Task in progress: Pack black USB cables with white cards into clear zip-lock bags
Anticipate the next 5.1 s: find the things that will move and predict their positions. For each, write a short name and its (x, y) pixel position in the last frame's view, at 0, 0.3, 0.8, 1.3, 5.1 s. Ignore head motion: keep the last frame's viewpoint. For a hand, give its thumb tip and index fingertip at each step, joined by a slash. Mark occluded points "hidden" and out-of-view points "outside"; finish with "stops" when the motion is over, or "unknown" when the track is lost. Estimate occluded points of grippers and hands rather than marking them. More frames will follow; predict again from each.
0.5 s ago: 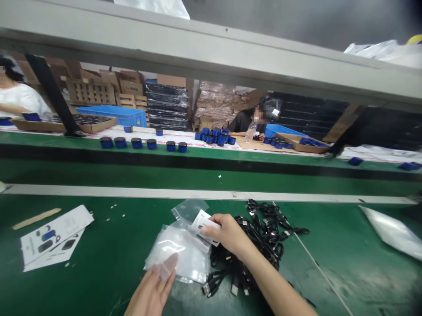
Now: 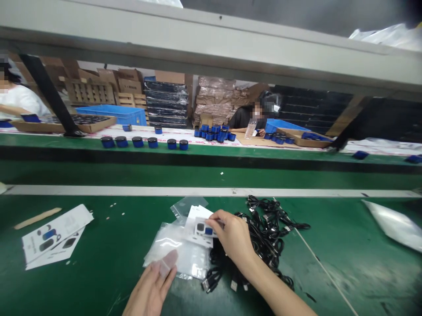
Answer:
clear zip-lock bag: (171, 250) (169, 248) (167, 244) (166, 247) (164, 306)
right hand: (207, 222)/(207, 225) (212, 257)/(199, 228) (197, 249)/(195, 219) (198, 223)/(198, 209) outside

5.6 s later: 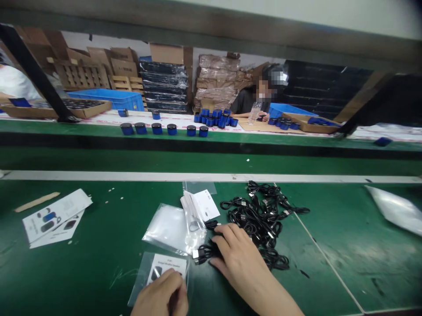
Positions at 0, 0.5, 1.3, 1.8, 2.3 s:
clear zip-lock bag: hidden hidden (164, 283) (169, 291) (175, 300)
white printed card: hidden hidden (157, 271) (161, 285) (166, 303)
coiled black USB cable: (210, 252) (204, 277) (191, 288) (183, 293) (175, 299)
right hand: (212, 251)/(211, 243) (207, 265)/(212, 269) (197, 290)/(186, 282) unknown

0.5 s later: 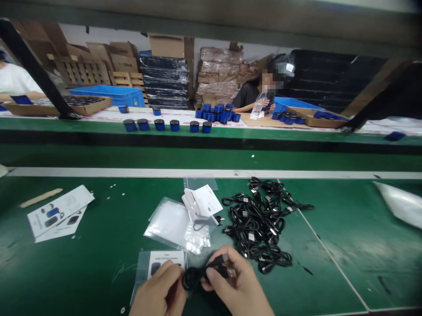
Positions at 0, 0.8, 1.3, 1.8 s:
clear zip-lock bag: hidden (165, 277) (171, 285) (177, 294)
white printed card: hidden (159, 265) (163, 280) (167, 296)
coiled black USB cable: (206, 273) (192, 282) (184, 288) (176, 294)
right hand: (209, 261)/(214, 265) (198, 284)/(188, 277) unknown

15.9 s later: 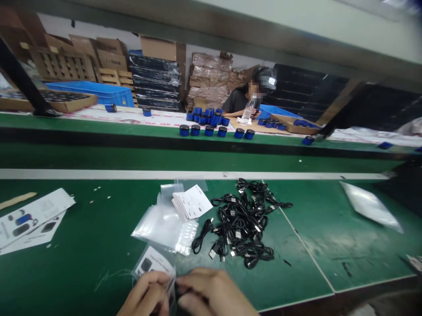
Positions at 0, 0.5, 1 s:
coiled black USB cable: (222, 243) (219, 238) (219, 233)
right hand: (189, 278)/(189, 299) (219, 249)/(217, 246) (229, 245)/(219, 233)

